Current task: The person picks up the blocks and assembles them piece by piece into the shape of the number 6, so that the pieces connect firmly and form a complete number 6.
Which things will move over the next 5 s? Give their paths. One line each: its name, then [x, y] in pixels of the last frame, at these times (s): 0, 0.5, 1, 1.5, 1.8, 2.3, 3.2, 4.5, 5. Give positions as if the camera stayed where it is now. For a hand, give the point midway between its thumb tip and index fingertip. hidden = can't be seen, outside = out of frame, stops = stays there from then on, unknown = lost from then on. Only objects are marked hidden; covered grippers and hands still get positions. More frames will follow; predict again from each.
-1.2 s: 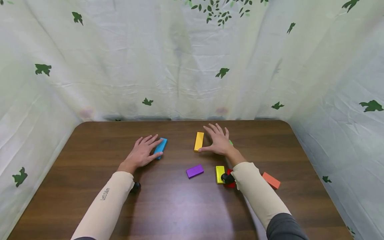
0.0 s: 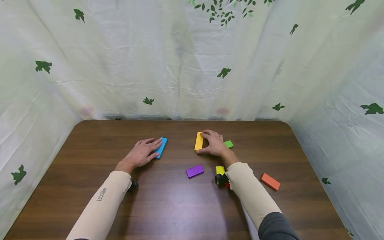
long orange-yellow block: [199, 141] [199, 141] [198, 141] [194, 139] [191, 139] [188, 138] [178, 134] [169, 130] [168, 130]
right hand: [193, 142] [193, 142] [192, 142] [188, 141] [186, 141] [182, 139] [172, 135] [165, 130] [164, 129]

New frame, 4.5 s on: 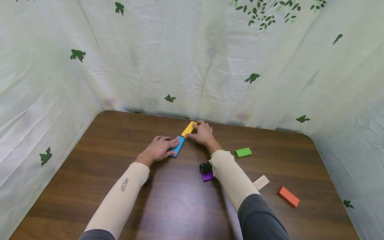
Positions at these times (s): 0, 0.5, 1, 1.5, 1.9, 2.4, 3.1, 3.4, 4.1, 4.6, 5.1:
right hand: [184, 129] [183, 128] [182, 128] [182, 129] [182, 128] [183, 128] [183, 128] [183, 128] [189, 129] [197, 145] [203, 167]

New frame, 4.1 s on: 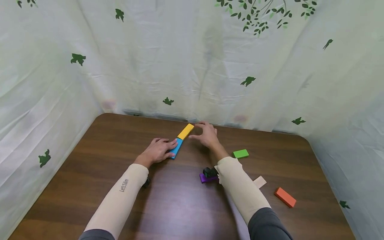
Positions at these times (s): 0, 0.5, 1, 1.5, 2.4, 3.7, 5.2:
purple block: [208, 178] [208, 178] [208, 178] [209, 176] [207, 175] [187, 171] [178, 164]
right hand: [187, 130] [194, 146] [201, 168] [202, 175] [203, 175] [183, 172] [175, 165]

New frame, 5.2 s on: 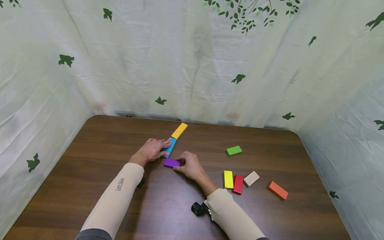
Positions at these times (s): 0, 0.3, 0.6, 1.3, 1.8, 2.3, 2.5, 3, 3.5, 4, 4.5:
right hand: [169, 164] [168, 164] [168, 164] [168, 164] [168, 164] [168, 164] [168, 164] [168, 164] [168, 164] [182, 162] [218, 169]

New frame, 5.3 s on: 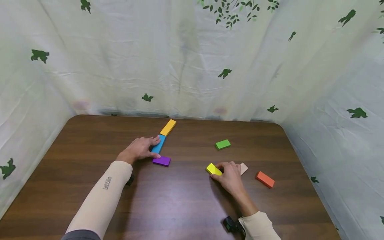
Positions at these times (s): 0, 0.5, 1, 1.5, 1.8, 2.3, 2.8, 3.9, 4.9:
bright yellow block: [214, 171] [211, 171] [201, 168] [192, 167] [185, 166] [179, 166] stops
right hand: [207, 172] [205, 172] [196, 170] [186, 168] [180, 167] [174, 168] [172, 168] [171, 168] [181, 164]

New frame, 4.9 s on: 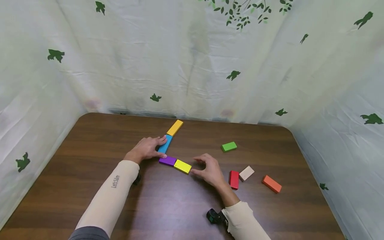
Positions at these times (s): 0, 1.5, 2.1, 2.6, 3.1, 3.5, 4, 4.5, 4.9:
red block: [234, 180] [231, 178] [217, 180] [206, 182] [200, 184] [194, 183] [189, 181] stops
right hand: [187, 165] [225, 178] [210, 181] [200, 183] [194, 184] [188, 183] [184, 183] stops

